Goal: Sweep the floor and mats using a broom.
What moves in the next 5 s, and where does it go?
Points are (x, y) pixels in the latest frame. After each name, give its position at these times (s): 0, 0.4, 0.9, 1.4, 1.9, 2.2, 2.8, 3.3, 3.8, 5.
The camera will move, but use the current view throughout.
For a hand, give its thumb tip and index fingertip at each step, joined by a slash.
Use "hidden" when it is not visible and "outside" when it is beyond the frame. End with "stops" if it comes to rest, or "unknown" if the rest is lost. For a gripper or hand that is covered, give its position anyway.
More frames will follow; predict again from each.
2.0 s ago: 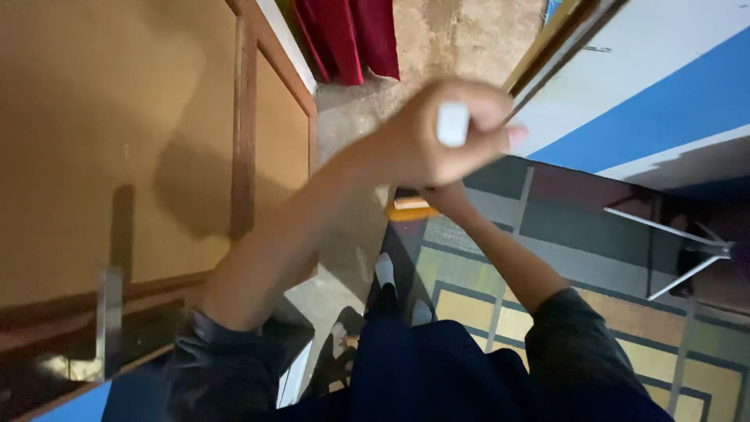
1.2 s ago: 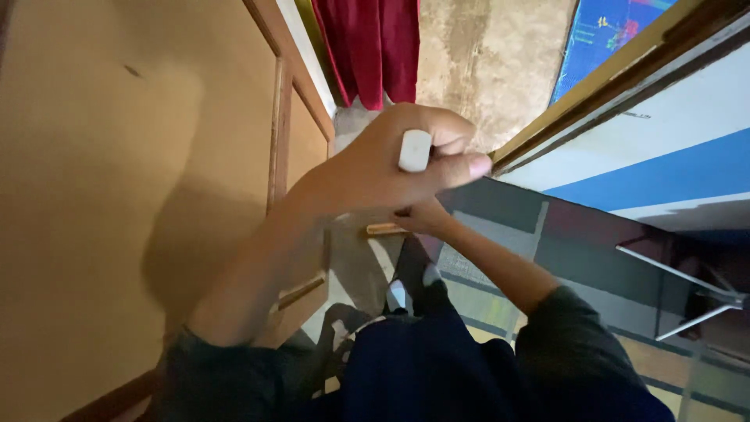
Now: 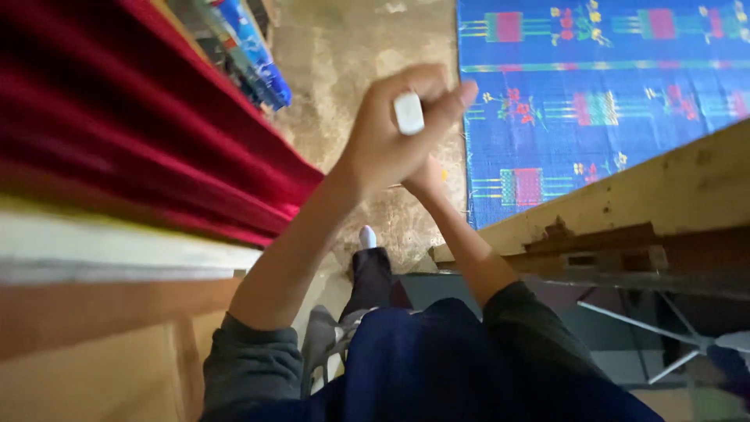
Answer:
broom with orange head: (416, 147) (444, 42) (566, 82) (597, 26) outside (648, 61) (697, 2) (698, 70) outside outside
left hand: (464, 99)/(421, 129) outside outside outside outside outside outside outside outside outside
right hand: (387, 155)/(397, 156) (431, 84)/(442, 95) (531, 132)/(541, 142) (554, 55)/(558, 60) (585, 44)/(592, 52) (592, 118)/(597, 123) (616, 58)/(621, 63) (638, 124)/(632, 121) outside outside

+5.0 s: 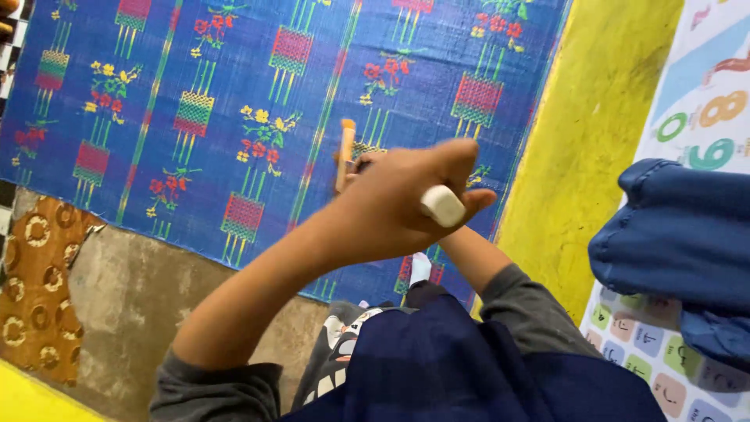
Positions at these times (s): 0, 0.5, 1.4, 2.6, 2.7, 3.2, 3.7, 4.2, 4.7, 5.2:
broom with orange head: (373, 168) (468, 118) outside outside outside outside outside outside outside outside
left hand: (489, 203)/(451, 185) (468, 87)/(434, 87) outside outside outside outside outside outside outside outside
right hand: (434, 183)/(411, 175) (456, 132)/(466, 131) (408, 16)/(418, 0) outside outside outside outside outside outside outside

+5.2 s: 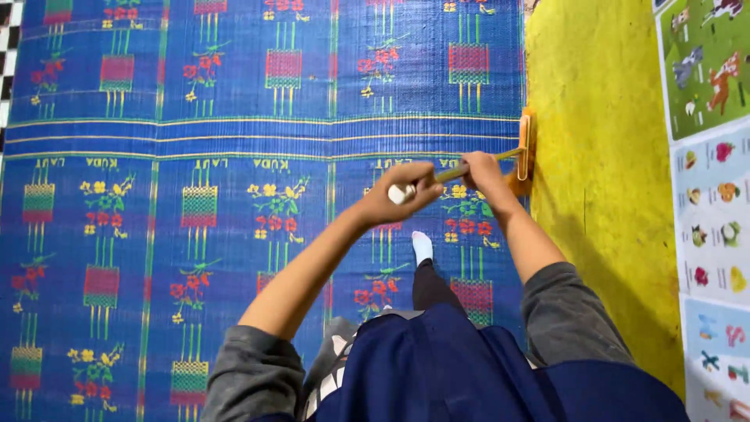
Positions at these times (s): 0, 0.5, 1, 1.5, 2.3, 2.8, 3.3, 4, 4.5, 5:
broom with orange head: (454, 173) (343, 129) (430, 77) (376, 72) outside outside outside outside outside outside
left hand: (438, 189)/(414, 192) (410, 124)/(396, 125) (429, 38)/(402, 47) (409, 44)/(396, 42) outside outside outside outside outside outside
right hand: (455, 169)/(457, 170) (323, 150)/(321, 147) (427, 98)/(437, 101) (359, 104)/(365, 104) (443, 27)/(447, 25) outside outside outside outside outside

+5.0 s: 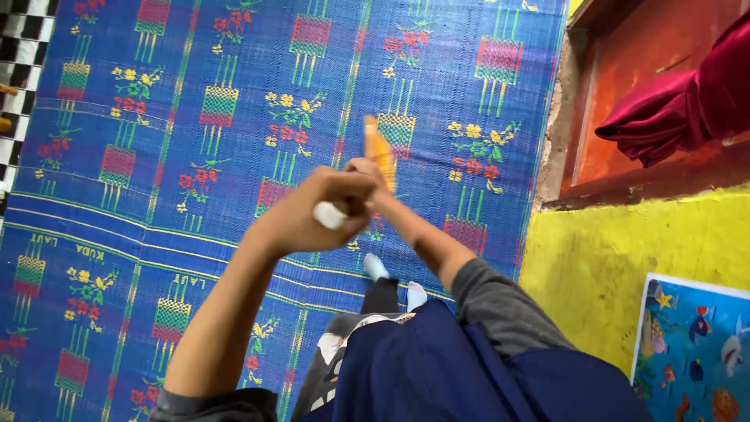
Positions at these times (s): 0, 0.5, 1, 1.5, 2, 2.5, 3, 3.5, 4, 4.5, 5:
broom with orange head: (361, 182) (374, 91) (433, 74) outside outside outside outside outside outside outside outside
left hand: (369, 206)/(351, 204) (390, 81)/(355, 71) (420, 39)/(396, 37) outside outside outside outside outside outside outside outside
right hand: (346, 183)/(350, 173) (377, 109)/(386, 104) (439, 99)/(445, 97) (355, 45)/(351, 30) (484, 14)/(491, 2) (354, 16)/(351, 9) outside outside outside outside outside

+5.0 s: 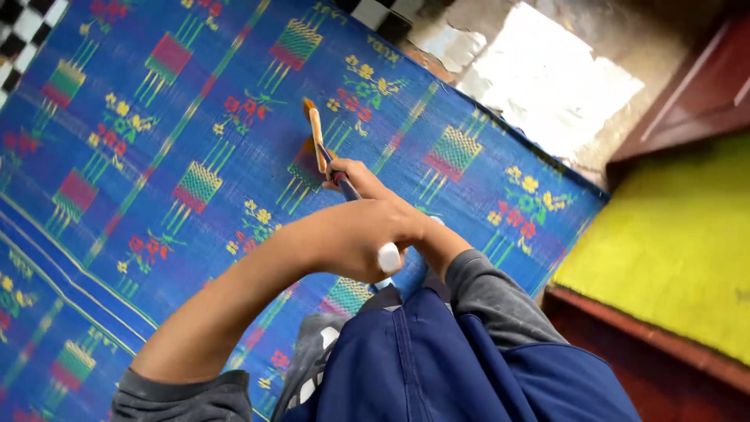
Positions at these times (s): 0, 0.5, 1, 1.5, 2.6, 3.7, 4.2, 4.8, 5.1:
broom with orange head: (347, 188) (467, 119) (369, 127) (318, 107) (145, 89) (113, 76) outside (74, 16) outside
left hand: (394, 256)/(401, 248) (456, 86)/(444, 97) (392, 112)/(371, 125) (331, 81)/(295, 106) (115, 40)/(76, 52) outside outside outside outside
right hand: (324, 183)/(332, 177) (474, 140)/(481, 141) (362, 146)/(367, 139) (327, 125)/(322, 116) (194, 133)/(191, 126) (159, 132)/(157, 122) (252, 30)/(250, 27) (134, 99)/(130, 93) (194, 21)/(186, 16)

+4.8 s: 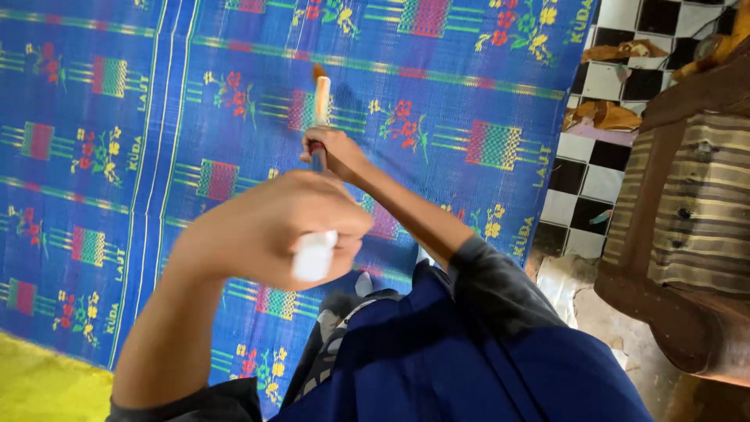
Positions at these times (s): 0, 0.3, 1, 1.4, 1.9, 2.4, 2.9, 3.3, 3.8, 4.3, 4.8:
broom with orange head: (318, 159) (406, 137) (367, 145) (421, 49) (391, 33) outside outside outside outside outside outside
left hand: (355, 248)/(316, 240) (374, 169)/(351, 170) (429, 202)/(418, 192) (412, 36)/(375, 31) outside outside outside outside outside outside outside
right hand: (307, 157)/(311, 149) (429, 140)/(429, 131) (335, 146)/(339, 135) (422, 78)/(427, 67) (406, 70)/(407, 66) outside outside outside outside outside outside

